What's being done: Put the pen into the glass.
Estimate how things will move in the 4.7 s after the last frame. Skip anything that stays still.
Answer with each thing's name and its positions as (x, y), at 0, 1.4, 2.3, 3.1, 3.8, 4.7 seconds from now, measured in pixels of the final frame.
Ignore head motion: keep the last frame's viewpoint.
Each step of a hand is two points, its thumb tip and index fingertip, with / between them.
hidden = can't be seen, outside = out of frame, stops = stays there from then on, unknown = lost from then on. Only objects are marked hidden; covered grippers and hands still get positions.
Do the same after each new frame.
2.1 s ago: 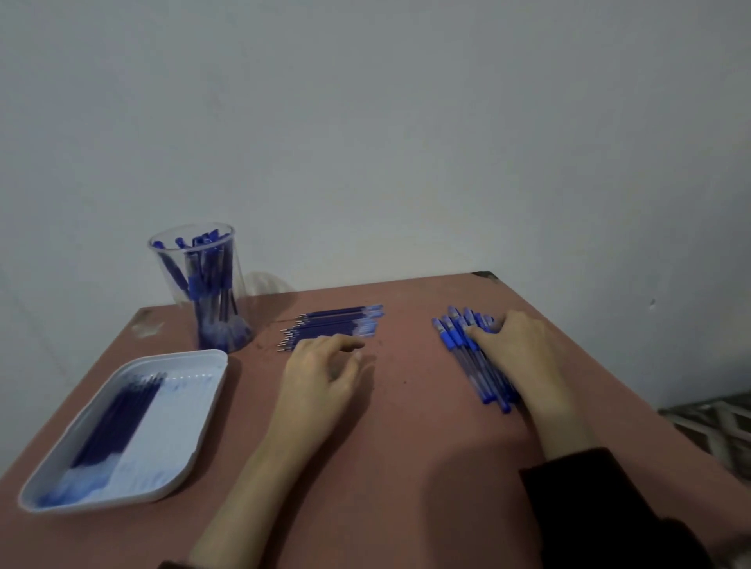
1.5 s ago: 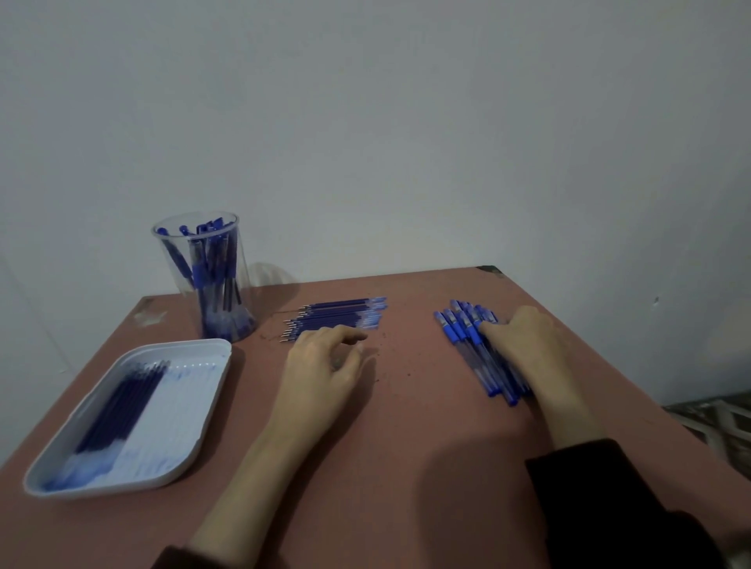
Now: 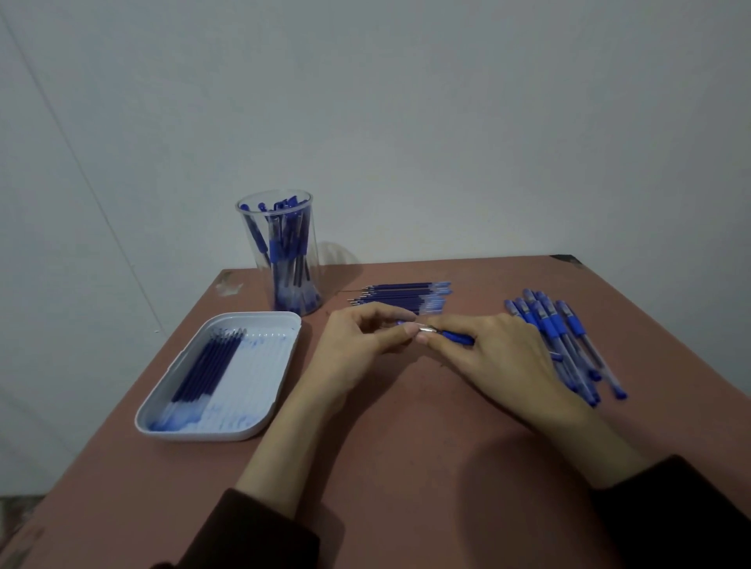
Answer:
blue gel pen: (467, 340) (430, 326) (461, 328) (470, 324) (489, 315) (450, 327)
clear pen cap with blue clip: (413, 327) (441, 393) stops
metal pen tip cone: hidden (400, 301) hidden (422, 368) stops
blue ink refill: hidden hidden (413, 312) (421, 315) (408, 321) (391, 315)
left hand: (415, 329)/(418, 319) (413, 298)/(414, 299) (389, 291)/(388, 293) (426, 323)/(422, 308) (382, 325)/(389, 318) (373, 302)/(372, 295)
right hand: (417, 333)/(412, 317) (416, 321)/(403, 322) (435, 328)/(432, 318) (441, 325)/(438, 315) (476, 318)/(462, 311) (431, 324)/(425, 314)

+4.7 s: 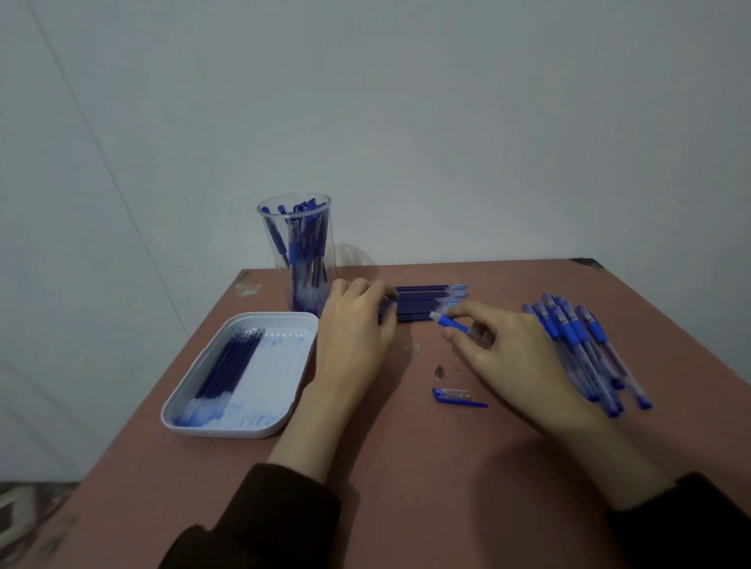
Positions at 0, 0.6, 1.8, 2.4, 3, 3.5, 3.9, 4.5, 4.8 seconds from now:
blue gel pen: (467, 331) (449, 341) (467, 332) (467, 329) (496, 317) (482, 327) (461, 322) (464, 321) (452, 326)
metal pen tip cone: (439, 372) (439, 372) (439, 372) (439, 372) (431, 338) (424, 309) (428, 299) (434, 284) (420, 294)
blue ink refill: hidden (248, 350) (373, 296) (397, 296) (493, 310) hidden hidden hidden hidden
left hand: (389, 304)/(388, 298) (243, 364)/(241, 373) (383, 294)/(374, 282) (416, 303)/(413, 290) (444, 353)/(448, 345) (422, 310)/(424, 298) (431, 301)/(415, 274) (430, 295)/(434, 289) (441, 295)/(447, 298)
right hand: (447, 328)/(442, 318) (434, 344)/(426, 335) (446, 329)/(438, 317) (442, 327)/(438, 319) (483, 286)/(471, 281) (452, 321)/(444, 310) (440, 315)/(427, 308) (449, 303)/(431, 297) (438, 313)/(422, 312)

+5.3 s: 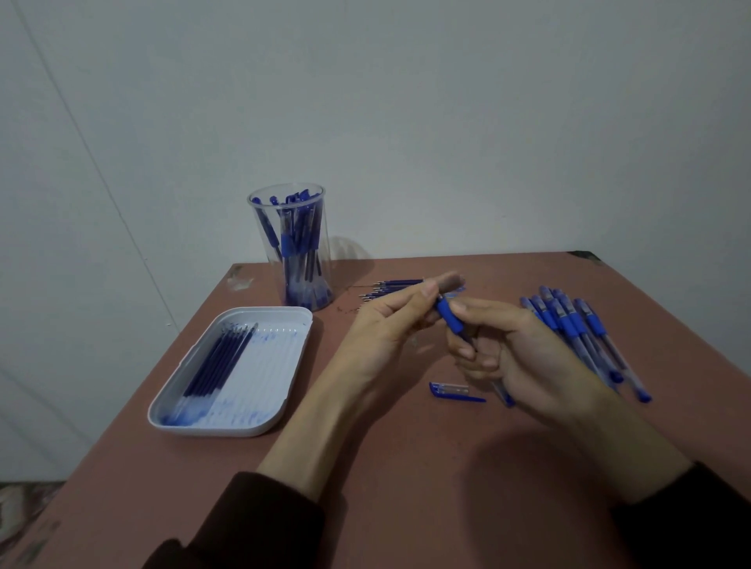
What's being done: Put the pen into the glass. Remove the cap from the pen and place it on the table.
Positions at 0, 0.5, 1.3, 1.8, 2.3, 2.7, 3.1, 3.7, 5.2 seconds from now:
blue gel pen: (469, 344) (495, 305) (474, 326) (462, 333) (361, 272) (251, 145) (297, 231) hidden hidden
clear pen cap with blue clip: (455, 392) (429, 344) (416, 325) (415, 334) (309, 242) (216, 88) hidden hidden hidden
left hand: (440, 291)/(465, 288) (445, 350)/(445, 340) (443, 336)/(435, 315) (443, 344)/(433, 338) (326, 239)/(314, 219) (235, 98)/(225, 58) (288, 178)/(283, 189) (450, 309)/(447, 302) (419, 327)/(423, 320)
right hand: (451, 309)/(429, 325) (469, 300)/(460, 290) (446, 328)/(441, 318) (441, 335)/(437, 334) (438, 327)/(423, 321) (435, 335)/(424, 333) (435, 335)/(423, 334) (583, 298)/(574, 293) (446, 336)/(446, 309)

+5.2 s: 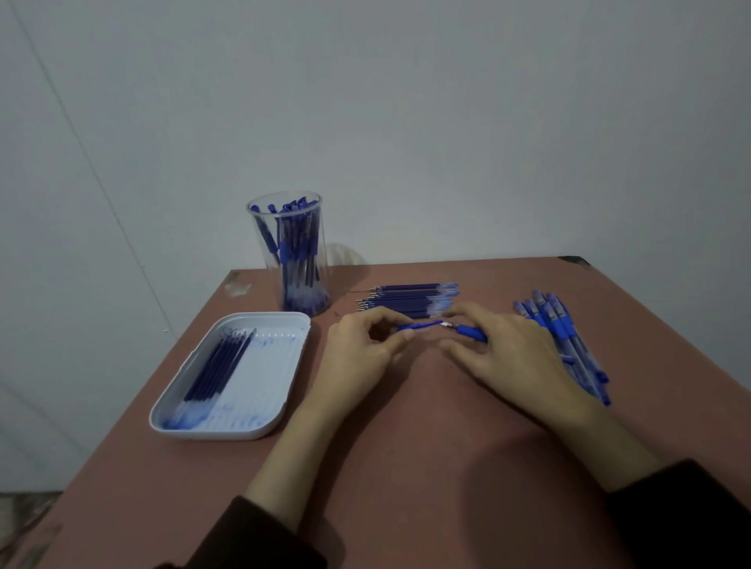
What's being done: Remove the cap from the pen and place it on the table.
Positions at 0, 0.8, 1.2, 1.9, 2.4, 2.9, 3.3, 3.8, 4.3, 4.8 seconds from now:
blue gel pen: (483, 337) (459, 353) (452, 327) (468, 330) (455, 332) (488, 318) (486, 321) (475, 331) (473, 329) (495, 324)
clear pen cap with blue clip: (417, 326) (439, 384) stops
metal pen tip cone: (447, 325) (412, 301) (413, 295) (416, 313) (403, 328) (409, 349) (414, 364) (406, 373) stops
blue ink refill: hidden hidden hidden hidden hidden (444, 303) (442, 308) (433, 328) (418, 336) (410, 321)
left hand: (415, 331)/(419, 324) (423, 307)/(438, 301) (415, 292)/(412, 276) (422, 305)/(421, 318) (399, 302)/(396, 342) (432, 360)/(428, 349) (435, 373)/(441, 351) (430, 324)/(432, 312) (422, 335)/(427, 325) (396, 319)/(401, 311)
right hand: (441, 339)/(441, 313) (435, 317)/(415, 334) (431, 315)/(425, 307) (437, 331)/(429, 313) (438, 338)/(434, 323) (465, 318)/(458, 299) (463, 322)/(454, 305) (446, 335)/(437, 324) (456, 340)/(444, 327) (474, 324)/(465, 320)

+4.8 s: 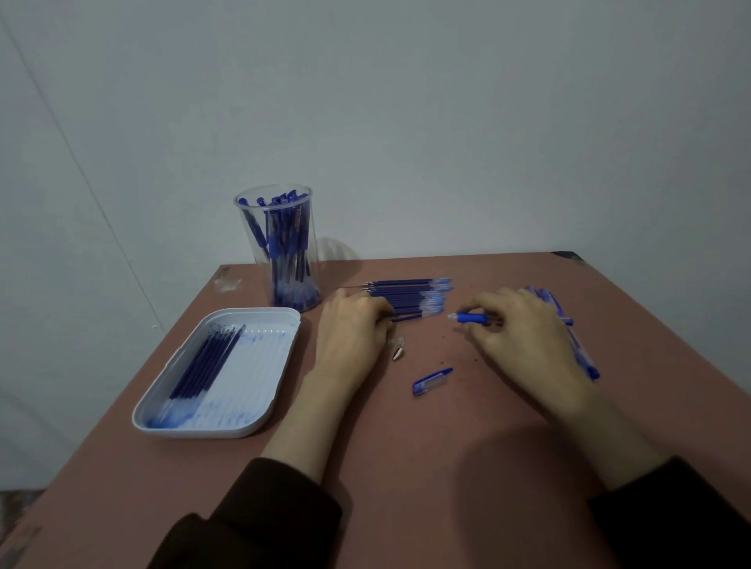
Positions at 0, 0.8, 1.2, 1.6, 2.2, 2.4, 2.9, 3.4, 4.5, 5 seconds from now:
blue gel pen: (487, 319) (455, 332) (449, 339) (455, 334) (460, 327) (460, 329) (461, 325) (484, 316) (459, 318) (455, 330)
metal pen tip cone: (399, 353) (399, 353) (399, 353) (399, 353) (399, 353) (399, 353) (399, 353) (399, 353) hidden (394, 330)
blue ink refill: hidden hidden (226, 345) (327, 284) (365, 295) (364, 295) (392, 296) (481, 307) hidden hidden
left hand: (388, 315)/(393, 307) (252, 307)/(266, 300) (212, 359)/(210, 364) (332, 292)/(338, 276) (373, 295)/(373, 287) (374, 296)/(375, 288) (406, 310)/(410, 298) (409, 359)/(387, 361) (385, 348)/(381, 336) (408, 332)/(396, 315)
right hand: (466, 319)/(457, 315) (436, 337)/(430, 326) (429, 342)/(422, 329) (432, 334)/(423, 321) (435, 329)/(427, 316) (433, 330)/(427, 316) (433, 322)/(427, 309) (469, 282)/(457, 279) (440, 303)/(438, 295) (430, 334)/(416, 320)

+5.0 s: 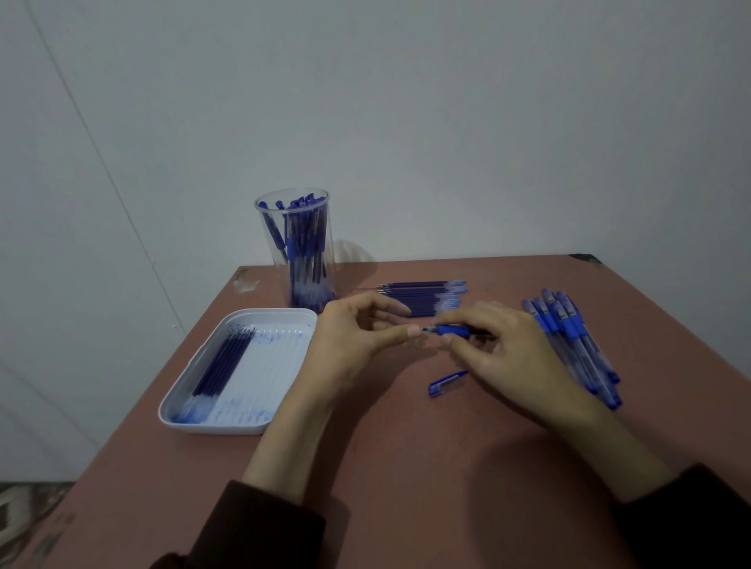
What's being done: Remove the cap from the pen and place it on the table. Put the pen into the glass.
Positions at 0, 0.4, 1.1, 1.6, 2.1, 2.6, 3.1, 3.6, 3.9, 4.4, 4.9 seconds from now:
blue gel pen: (472, 332) (463, 342) (449, 331) (460, 322) (471, 352) (485, 321) (484, 322) (482, 321) (482, 325) (470, 330) (452, 314)
clear pen cap with blue clip: (447, 382) (447, 382) (447, 382) (447, 382) (447, 382) (447, 382) (396, 313) (399, 310) (407, 320) (415, 332) (412, 291)
metal pen tip cone: (415, 331) (423, 341) (426, 308) (429, 284) (435, 296) (470, 258) (454, 274) (432, 308) (431, 319) hidden hidden
left hand: (424, 334)/(413, 317) (438, 345)/(428, 323) (429, 298)/(403, 255) (426, 294)/(431, 290) (440, 300)/(467, 299) (472, 351)/(467, 327) (391, 299)/(404, 284) (418, 313)/(416, 291) (423, 325)/(428, 305) (437, 333)/(432, 321) (427, 307)/(421, 288)
right hand: (446, 336)/(433, 322) (435, 348)/(417, 328) (433, 315)/(421, 322) (443, 302)/(433, 310) (454, 314)/(432, 334) (478, 283)/(450, 285) (463, 300)/(456, 285) (457, 320)/(443, 305) (460, 332)/(446, 317) (448, 337)/(446, 330) (437, 313)/(434, 305)

